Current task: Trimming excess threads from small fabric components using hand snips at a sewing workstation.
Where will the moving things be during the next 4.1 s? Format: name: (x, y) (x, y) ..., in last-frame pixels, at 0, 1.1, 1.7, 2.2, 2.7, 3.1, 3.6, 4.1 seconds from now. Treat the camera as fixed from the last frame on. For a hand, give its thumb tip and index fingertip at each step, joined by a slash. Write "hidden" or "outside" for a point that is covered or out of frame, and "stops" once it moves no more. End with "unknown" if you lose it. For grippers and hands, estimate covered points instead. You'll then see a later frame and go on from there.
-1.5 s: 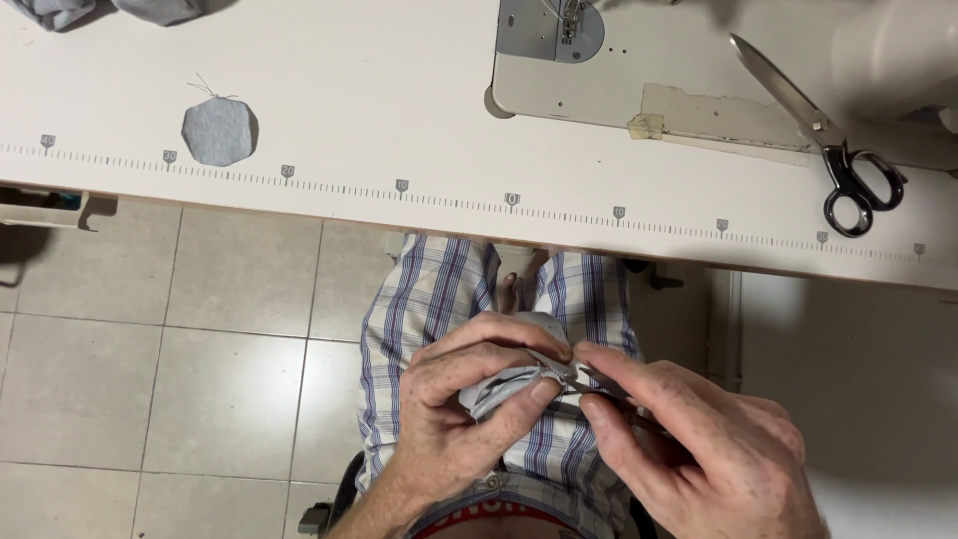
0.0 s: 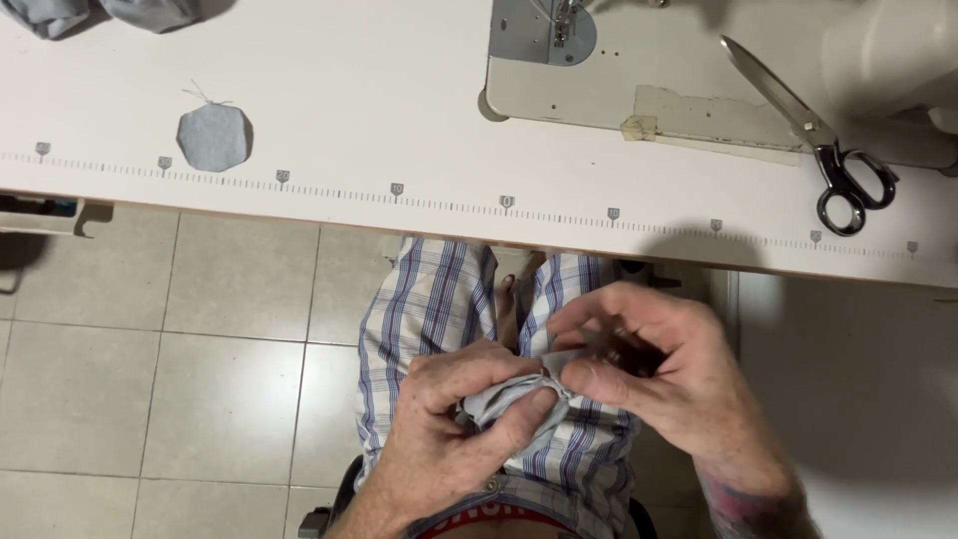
grey sewn fabric piece: (524, 392) (544, 380) (519, 395) (514, 396) (512, 396) (516, 396) (510, 389) (508, 388)
small metal thread snips: (629, 353) (660, 341) (637, 355) (607, 413) (600, 417) (607, 420) (625, 426) (610, 421)
left hand: (550, 396)/(557, 378) (545, 381)/(546, 358) (542, 392)/(530, 393) (549, 393)/(543, 386) (546, 396)/(540, 386) (550, 396)/(543, 387) (543, 395)/(536, 380) (545, 389)/(536, 381)
right hand: (558, 373)/(554, 343) (601, 345)/(634, 342) (576, 365)/(604, 338) (571, 406)/(585, 366) (564, 414)/(574, 356) (570, 412)/(573, 353) (571, 409)/(590, 336) (560, 414)/(572, 331)

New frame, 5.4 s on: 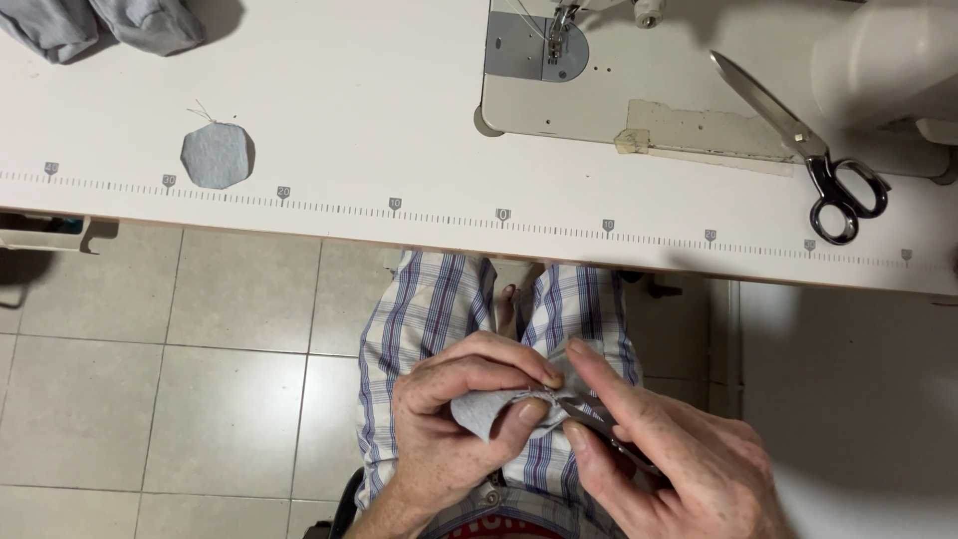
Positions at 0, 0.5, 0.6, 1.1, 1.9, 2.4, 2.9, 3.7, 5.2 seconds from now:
grey sewn fabric piece: (516, 403) (533, 368) (542, 373) (546, 375) (516, 384) (508, 395) (504, 406) (507, 397) (513, 400)
small metal thread snips: (617, 437) (656, 353) (652, 354) (690, 364) (647, 365) (622, 447) (619, 444) (647, 431) (619, 430)
left hand: (548, 403)/(541, 393) (538, 400)/(534, 368) (558, 416)/(549, 381) (552, 407)/(559, 396) (540, 406)/(564, 368) (547, 404)/(558, 389) (551, 405)/(556, 393) (547, 410)/(558, 391) (555, 400)/(562, 374)
right hand: (575, 425)/(583, 352) (590, 365)/(605, 351) (595, 359)/(613, 346) (625, 354)/(656, 358) (591, 370)/(614, 369) (574, 426)/(599, 368) (579, 411)/(589, 361) (600, 414)/(620, 364) (588, 399)/(599, 352)

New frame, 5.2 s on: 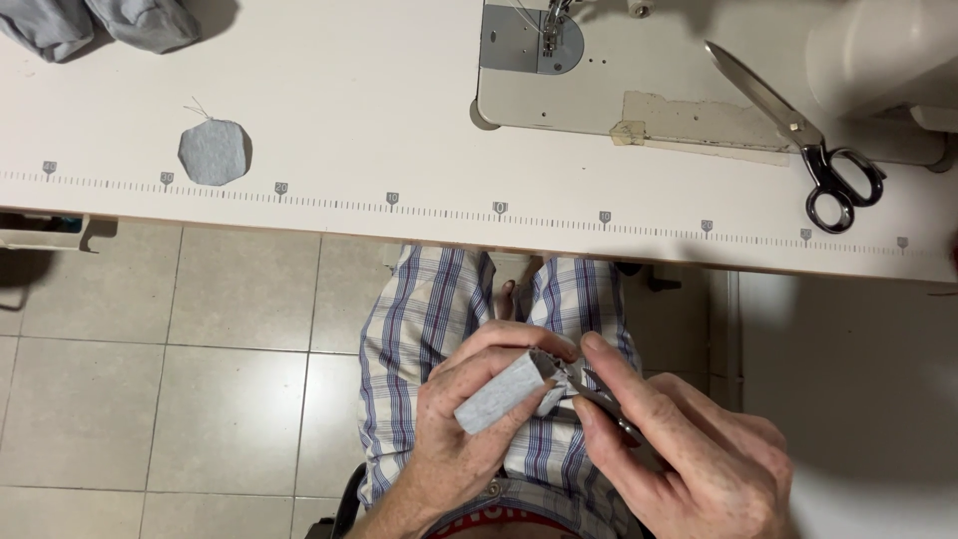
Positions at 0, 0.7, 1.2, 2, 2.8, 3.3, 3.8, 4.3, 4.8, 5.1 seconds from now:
grey sewn fabric piece: (512, 388) (509, 384) (514, 380) (504, 362) (525, 345) (518, 369) (534, 368) (527, 387) (507, 397) (503, 399)
small metal thread snips: (617, 415) (593, 391) (610, 398) (687, 369) (635, 326) (636, 351) (645, 329) (646, 329) (645, 445) (602, 450)
left hand: (553, 387)/(560, 361) (542, 384)/(555, 357) (554, 389)/(566, 360) (518, 377)/(529, 366) (521, 369)/(539, 333) (535, 389)/(542, 367) (528, 372)/(549, 363) (528, 387)/(547, 387) (525, 404)/(543, 400) (519, 398)/(537, 397)
right hand: (585, 386)/(596, 339) (574, 388)/(582, 339) (573, 397)/(596, 336) (623, 357)/(652, 363) (578, 337)/(568, 335) (578, 368)/(593, 348) (588, 363)/(595, 341) (581, 365)/(597, 336) (585, 424)/(601, 360) (560, 425)/(563, 364)

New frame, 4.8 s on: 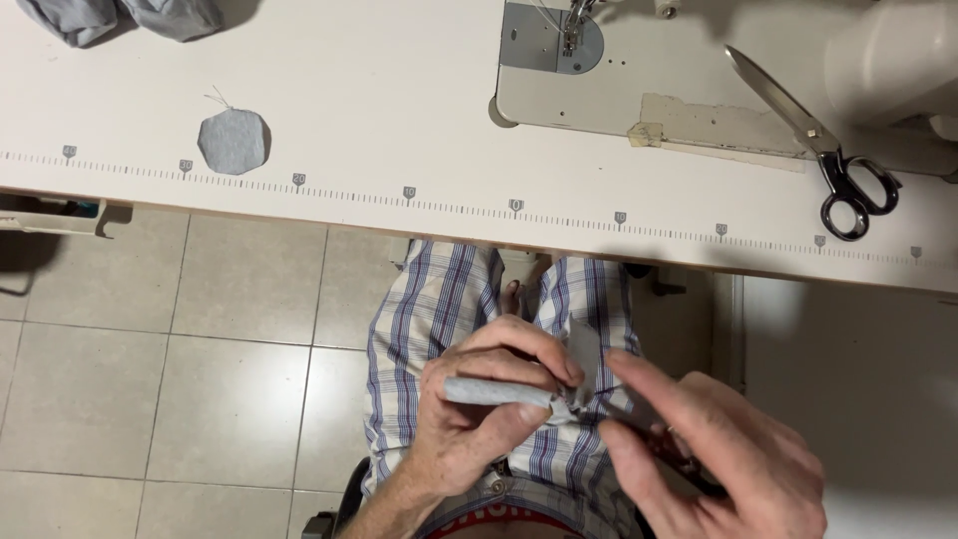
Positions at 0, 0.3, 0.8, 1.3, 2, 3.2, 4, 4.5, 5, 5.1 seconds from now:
grey sewn fabric piece: (527, 394) (523, 396) (502, 389) (531, 386) (536, 364) (536, 411) (533, 422) (536, 424) stops
small metal thread snips: (663, 446) (621, 450) (605, 439) (640, 330) (684, 337) (694, 424) (623, 452) (621, 450) (629, 455) (630, 456)
left hand: (545, 401)/(562, 398) (539, 395)/(556, 395) (542, 405)/(549, 394) (526, 396)/(548, 381) (531, 358)/(552, 373) (567, 430)/(581, 407) (564, 424)/(580, 407) (576, 431)/(582, 409) (584, 432)/(594, 414) (591, 432)/(593, 414)
right hand: (602, 424)/(621, 361) (578, 423)/(584, 363) (589, 436)/(579, 391) (578, 352)/(624, 343) (625, 350)/(648, 345) (633, 414)/(656, 357) (609, 424)/(613, 387) (602, 425)/(612, 389) (598, 436)/(622, 398) (602, 434)/(620, 396)

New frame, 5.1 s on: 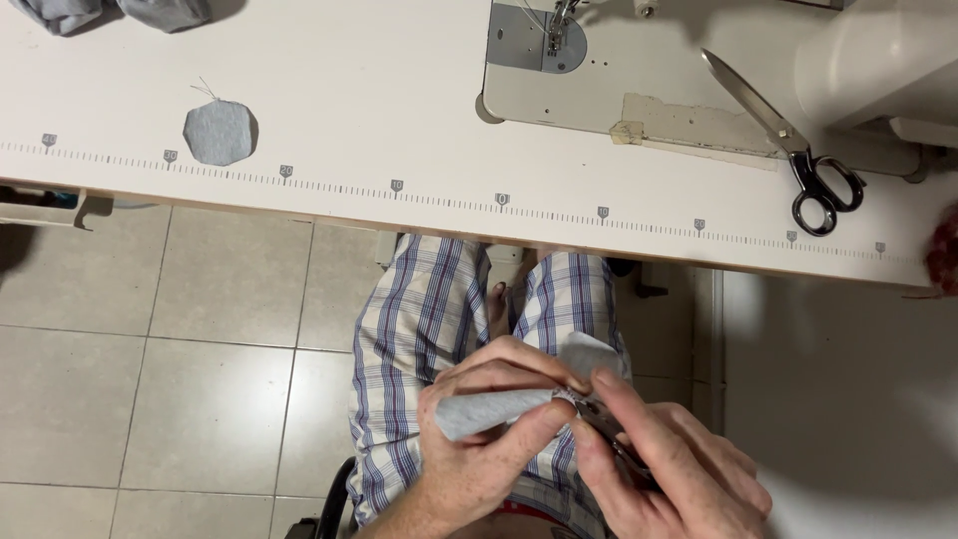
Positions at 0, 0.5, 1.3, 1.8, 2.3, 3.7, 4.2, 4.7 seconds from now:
small metal thread snips: (611, 433) (580, 409) (609, 431) (612, 429) (624, 427) (693, 438) (646, 391) (629, 382)
left hand: (573, 406)/(575, 391) (566, 407)/(565, 393) (569, 409)/(571, 394) (572, 408)/(574, 392) (574, 408)/(578, 394) (563, 472)/(568, 461) (574, 438)/(549, 468) (565, 425)/(547, 449)
right hand: (583, 414)/(601, 374) (591, 394)/(582, 381) (590, 417)/(596, 379) (582, 420)/(594, 370) (578, 428)/(591, 369) (597, 438)/(600, 421) (579, 392)/(572, 402) (577, 389)/(566, 395)

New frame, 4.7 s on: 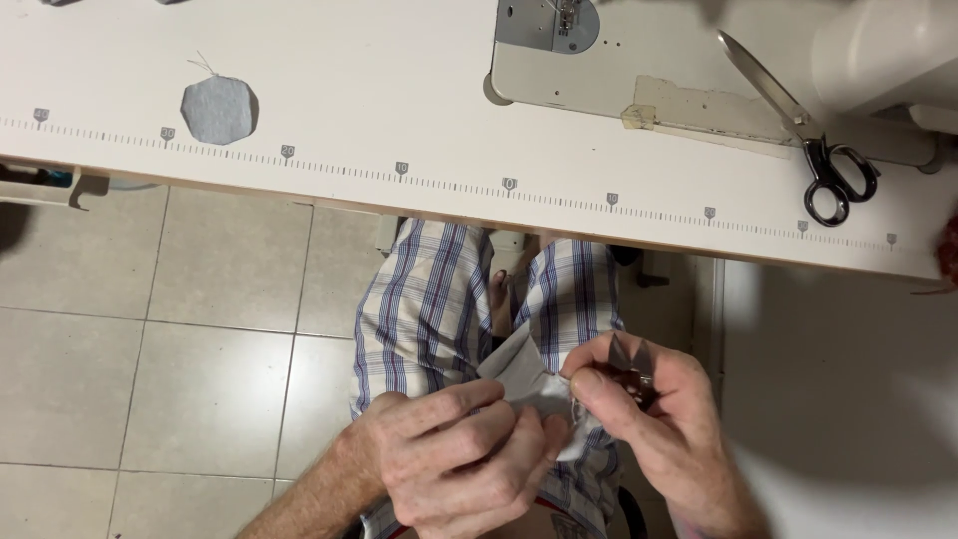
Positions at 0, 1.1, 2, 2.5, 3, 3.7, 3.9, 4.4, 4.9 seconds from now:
grey sewn fabric piece: (536, 386) (559, 428) (563, 437) (576, 465) (564, 479) (527, 447) stops
small metal thread snips: (632, 374) (640, 372) (631, 380) (608, 371) (608, 389) (607, 425) (607, 427) (606, 420) (603, 419)
left hand: (568, 418)/(549, 442) (552, 388)/(557, 370) (559, 405)/(554, 387) (556, 430)/(553, 413) (557, 442)/(543, 437) (537, 406)/(541, 392) (540, 407)/(540, 394) (541, 401)/(544, 390) (540, 397)/(550, 385)
right hand: (579, 381)/(567, 386) (575, 376)/(564, 371) (563, 371)/(562, 375) (564, 375)/(567, 377) (583, 382)/(572, 376) (564, 407)/(574, 363) (565, 404)/(575, 365) (559, 406)/(570, 360) (554, 392)/(579, 357)

